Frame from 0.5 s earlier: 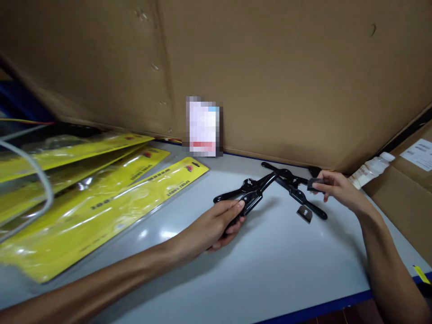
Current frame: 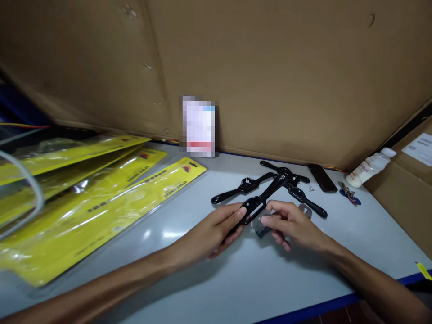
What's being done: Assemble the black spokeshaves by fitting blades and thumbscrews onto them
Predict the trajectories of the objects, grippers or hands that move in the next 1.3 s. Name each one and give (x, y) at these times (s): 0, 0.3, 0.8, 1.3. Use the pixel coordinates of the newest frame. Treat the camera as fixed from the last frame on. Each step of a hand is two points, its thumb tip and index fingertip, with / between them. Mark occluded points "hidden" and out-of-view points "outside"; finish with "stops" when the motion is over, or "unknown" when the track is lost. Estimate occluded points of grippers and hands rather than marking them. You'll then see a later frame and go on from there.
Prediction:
slotted steel blade: (261, 226) (258, 225) (253, 210) (252, 209)

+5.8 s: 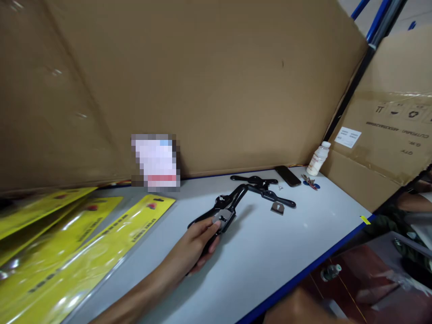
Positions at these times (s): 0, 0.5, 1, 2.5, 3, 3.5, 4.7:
black spokeshave: (223, 219) (223, 221) (224, 220) (228, 231) (228, 233) (229, 231) (226, 221)
left hand: (230, 219)/(214, 239) (227, 221)/(213, 245) (227, 220)/(215, 241) (231, 222)/(222, 244) (228, 226)/(220, 245) (233, 228)/(219, 244) (226, 220)/(213, 240)

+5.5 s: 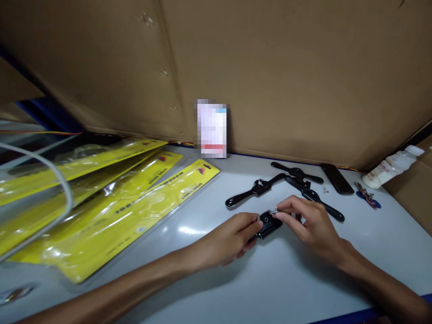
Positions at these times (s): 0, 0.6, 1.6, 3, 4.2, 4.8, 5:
silver thumbscrew: (273, 212) (266, 220) stops
left hand: (269, 223)/(254, 238) (266, 221)/(254, 237) (265, 222)/(260, 233) (271, 226)/(272, 227) (266, 225)/(268, 215) stops
right hand: (277, 211)/(275, 214) (269, 217)/(264, 224) (271, 215)/(262, 222) (267, 215)/(270, 224) (272, 217)/(268, 222) (269, 224)/(265, 227) (271, 221)/(269, 228)

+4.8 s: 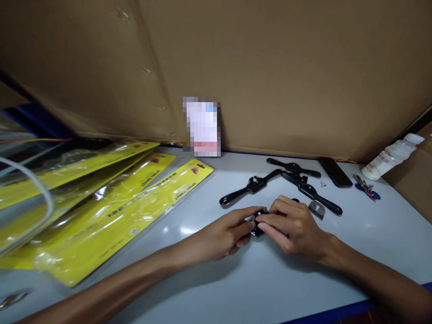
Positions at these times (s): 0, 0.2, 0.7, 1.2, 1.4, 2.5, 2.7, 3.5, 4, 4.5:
black spokeshave: (259, 224) (260, 224) (258, 226) (258, 225) (259, 224) (264, 217) (263, 218) (250, 209) (255, 204) (255, 196)
black cap iron: (259, 222) (260, 222) (258, 224) (258, 224) (260, 222) (264, 216) (262, 217) (251, 207) (255, 202) (255, 194)
silver thumbscrew: (260, 218) (260, 218) (261, 218) (261, 218) (261, 216) (262, 214) (261, 215) (252, 205) (255, 199) (254, 192)
left hand: (260, 222)/(265, 211) (260, 222)/(265, 211) (262, 222)/(266, 210) (259, 221)/(262, 211) (259, 222)/(263, 211) (264, 220)/(270, 221) (266, 219)/(268, 225) (247, 216)/(247, 195) (244, 211)/(252, 193) (247, 205)/(263, 193)
right hand: (263, 220)/(260, 223) (264, 217)/(264, 224) (263, 220)/(260, 223) (265, 220)/(264, 228) (266, 217)/(264, 222) (279, 196)/(288, 216) (298, 181)/(302, 199) (308, 175)/(307, 171) (312, 175)/(310, 176) (312, 172)/(314, 176)

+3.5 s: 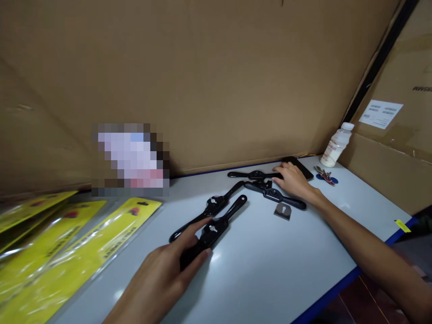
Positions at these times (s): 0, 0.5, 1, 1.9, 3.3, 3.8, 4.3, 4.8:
black spokeshave: (212, 233) (216, 227) (217, 217) (205, 210) stops
black spokeshave: (215, 205) (215, 205) (214, 201) (205, 194) stops
black spokeshave: (257, 176) (264, 171) (253, 170) (226, 249) (212, 235) (211, 234) (211, 234) (196, 233)
black spokeshave: (273, 193) (273, 193) (273, 193) (273, 193) (290, 178) (276, 182) (251, 181) (251, 181)
black cap iron: (212, 231) (215, 225) (216, 215) (206, 208) stops
black cap iron: hidden hidden hidden hidden (260, 181) (260, 181) (261, 181) (248, 224)
silver thumbscrew: (213, 229) (214, 221) (214, 213) (206, 204) stops
left hand: (207, 244)/(208, 219) (203, 239)/(211, 216) (209, 230)/(226, 210) (227, 249)/(211, 281) (212, 238)/(206, 272) (213, 235)/(207, 270) (215, 235)/(211, 265) (207, 230)/(206, 254)
right hand: (273, 177)/(273, 173) (278, 176)/(277, 177) (272, 175)/(275, 178) (258, 192)/(256, 201) (290, 178)/(288, 175) (275, 177)/(274, 176) (262, 179)/(266, 180) (239, 217)/(249, 224)

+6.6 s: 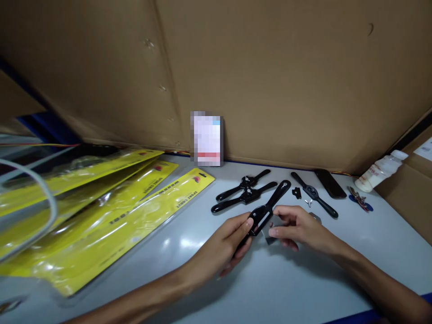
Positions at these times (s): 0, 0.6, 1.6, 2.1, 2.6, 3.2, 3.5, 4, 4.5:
slotted steel blade: (271, 235) (259, 220) (254, 214) stops
silver thumbscrew: (283, 184) (283, 184) (283, 184) (283, 185) (308, 181) (293, 193) (287, 197) stops
left hand: (264, 218)/(252, 237) (268, 224)/(260, 241) (257, 218)/(246, 237) (262, 216)/(247, 235) (263, 218)/(247, 235) (260, 219)/(247, 235) (263, 220)/(246, 239) stops
right hand: (266, 233)/(274, 232) (267, 230)/(277, 232) (308, 191)/(304, 193) (285, 187)/(284, 188) (307, 179)/(305, 184) (298, 191)/(297, 198) (298, 190)/(295, 197) (311, 230)/(320, 223) (309, 229)/(316, 221)

